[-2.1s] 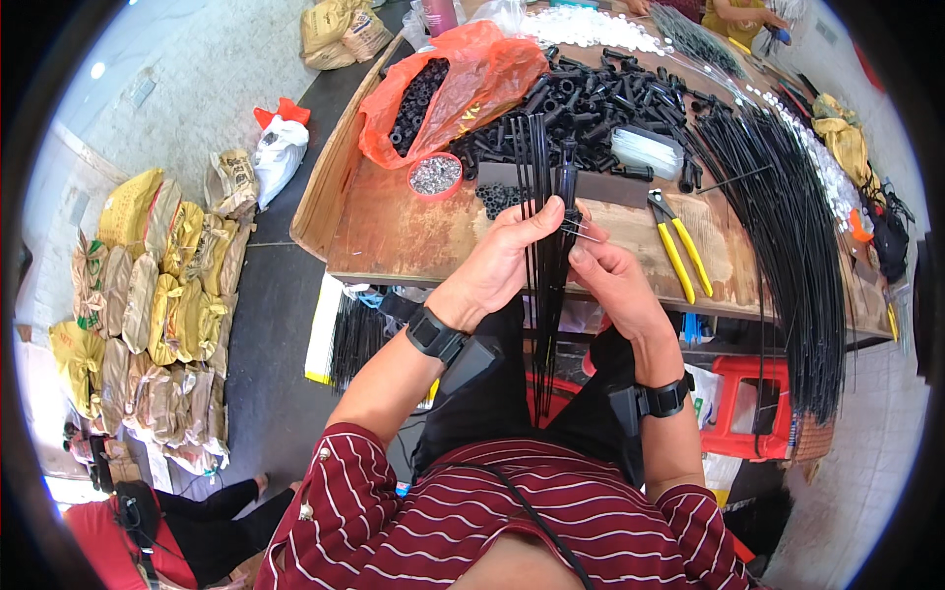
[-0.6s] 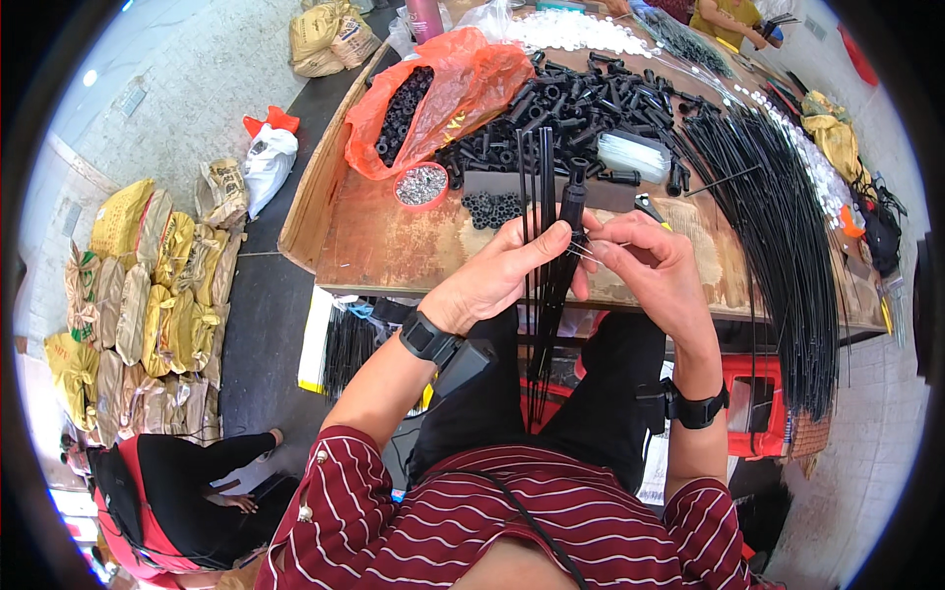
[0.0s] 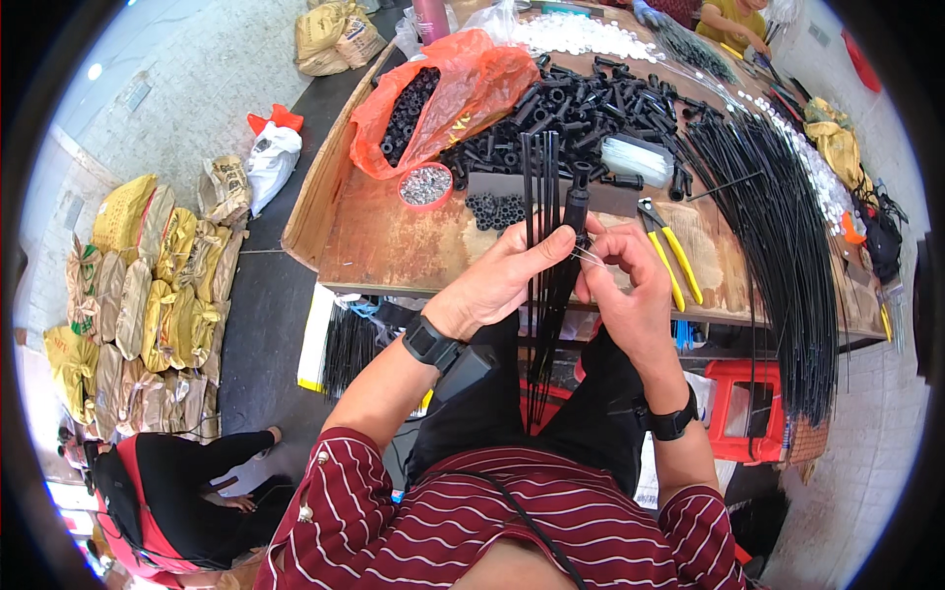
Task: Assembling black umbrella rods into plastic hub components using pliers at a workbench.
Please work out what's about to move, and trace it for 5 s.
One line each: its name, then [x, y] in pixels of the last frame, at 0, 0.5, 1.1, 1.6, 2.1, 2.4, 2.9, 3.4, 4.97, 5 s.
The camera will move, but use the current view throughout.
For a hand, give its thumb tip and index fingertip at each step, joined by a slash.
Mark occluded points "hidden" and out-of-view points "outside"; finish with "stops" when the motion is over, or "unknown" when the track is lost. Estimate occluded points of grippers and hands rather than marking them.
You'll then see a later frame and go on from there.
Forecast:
black umbrella rod bundle with plastic hub: [549, 277] [546, 279] [542, 276] [541, 280] [529, 274] [528, 270] [528, 275] [534, 275] [550, 291] [550, 290]
yellow-handled pliers: [667, 248] [667, 248] [667, 248] [667, 248] [667, 248] [667, 248] [667, 248] [667, 248] [622, 285] [623, 285]
left hand: [568, 231]/[592, 228] [565, 225]/[590, 227] [561, 233]/[590, 228] [564, 237]/[584, 236] [554, 214]/[568, 226] [543, 210]/[564, 222] [545, 206]/[566, 222] [554, 209]/[570, 228] [584, 211]/[588, 231] [583, 211]/[586, 232]
right hand: [587, 265]/[592, 260] [589, 264]/[591, 253] [578, 267]/[591, 256] [573, 256]/[581, 237] [556, 266]/[576, 234] [534, 295]/[553, 278] [557, 283]/[562, 267] [583, 255]/[590, 249] [626, 297]/[625, 247] [626, 297]/[623, 247]

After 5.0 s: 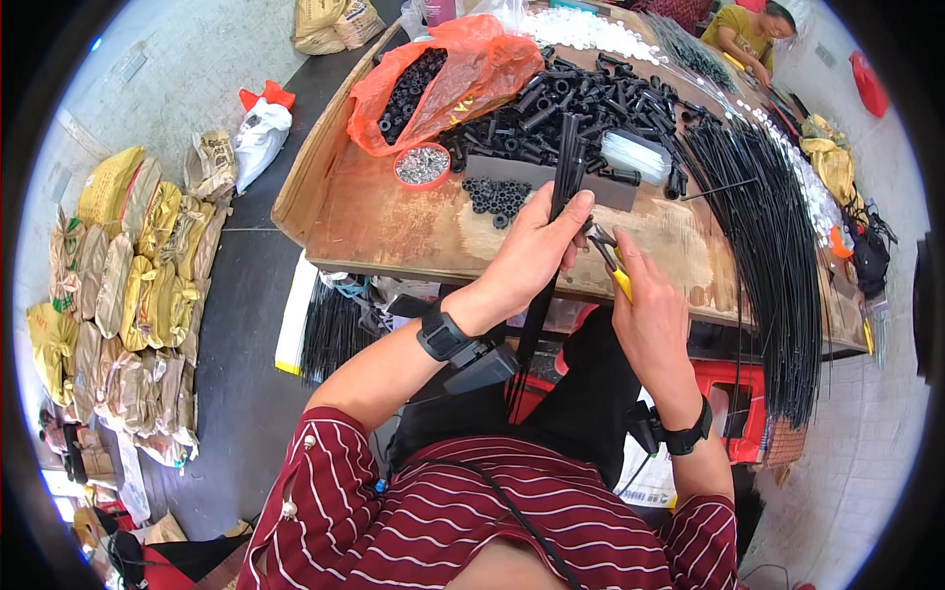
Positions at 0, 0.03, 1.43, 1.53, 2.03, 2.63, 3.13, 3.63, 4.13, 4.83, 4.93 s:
black umbrella rod bundle with plastic hub: [548, 271] [548, 271] [530, 259] [528, 259] [528, 258] [528, 258] [531, 263] [530, 263] [541, 268] stops
yellow-handled pliers: [619, 271] [619, 271] [609, 266] [615, 253] [614, 248] [613, 253] [616, 290] [606, 296] [629, 278] [642, 278] [631, 282]
left hand: [588, 195]/[589, 216] [587, 195]/[587, 216] [556, 184]/[569, 211] [552, 185]/[566, 209] [550, 182]/[567, 205] [550, 182]/[568, 208] [564, 193]/[587, 225] [563, 191]/[587, 226] [579, 201]/[590, 233] [585, 207]/[602, 225] [582, 211]/[594, 228]
right hand: [621, 284]/[623, 234] [620, 284]/[621, 234] [618, 312]/[630, 247] [633, 287]/[647, 227] [634, 289]/[645, 233] [636, 296]/[645, 240] [638, 282]/[598, 292] [613, 298]/[586, 323] [626, 290]/[640, 314] [645, 286]/[630, 291] [635, 290]/[615, 294]

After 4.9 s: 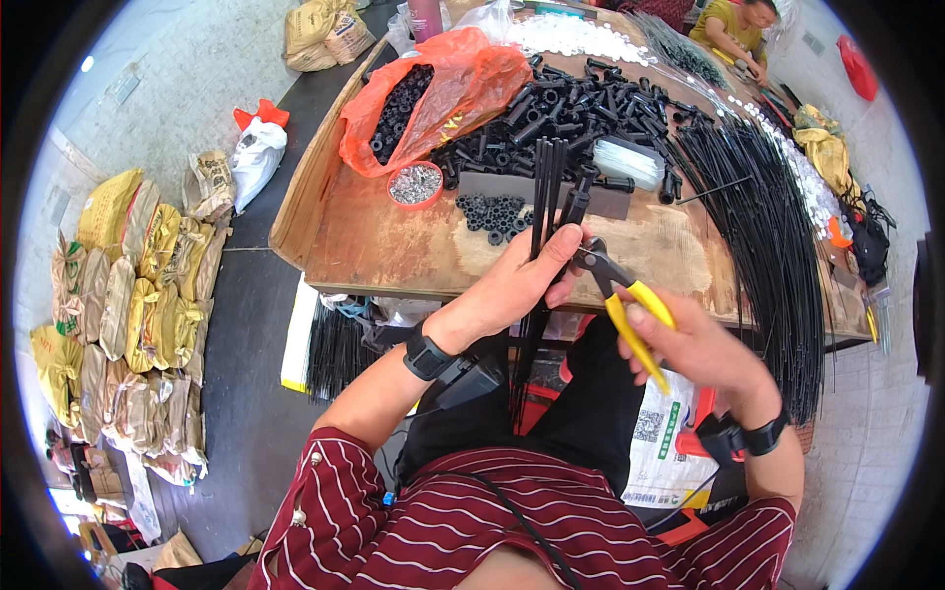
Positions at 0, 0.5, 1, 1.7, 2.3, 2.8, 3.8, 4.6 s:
black umbrella rod bundle with plastic hub: [537, 285] [537, 283] [539, 284] [544, 292] [534, 282] [526, 275] [510, 277] [521, 277]
yellow-handled pliers: [628, 301] [610, 310] [628, 299] [634, 299] [613, 310] [612, 299] [602, 263] [607, 283]
left hand: [575, 232]/[589, 247] [576, 228]/[572, 244] [579, 233]/[574, 242] [587, 241]/[583, 248] [561, 216]/[578, 239] [553, 202]/[566, 228] [527, 186]/[552, 223] [542, 189]/[566, 232]
right hand: [632, 309]/[613, 312] [613, 325]/[598, 298] [629, 314]/[624, 273] [637, 316]/[627, 274] [600, 364]/[610, 305] [635, 309]/[600, 311] [631, 291]/[646, 237] [639, 310]/[629, 283]

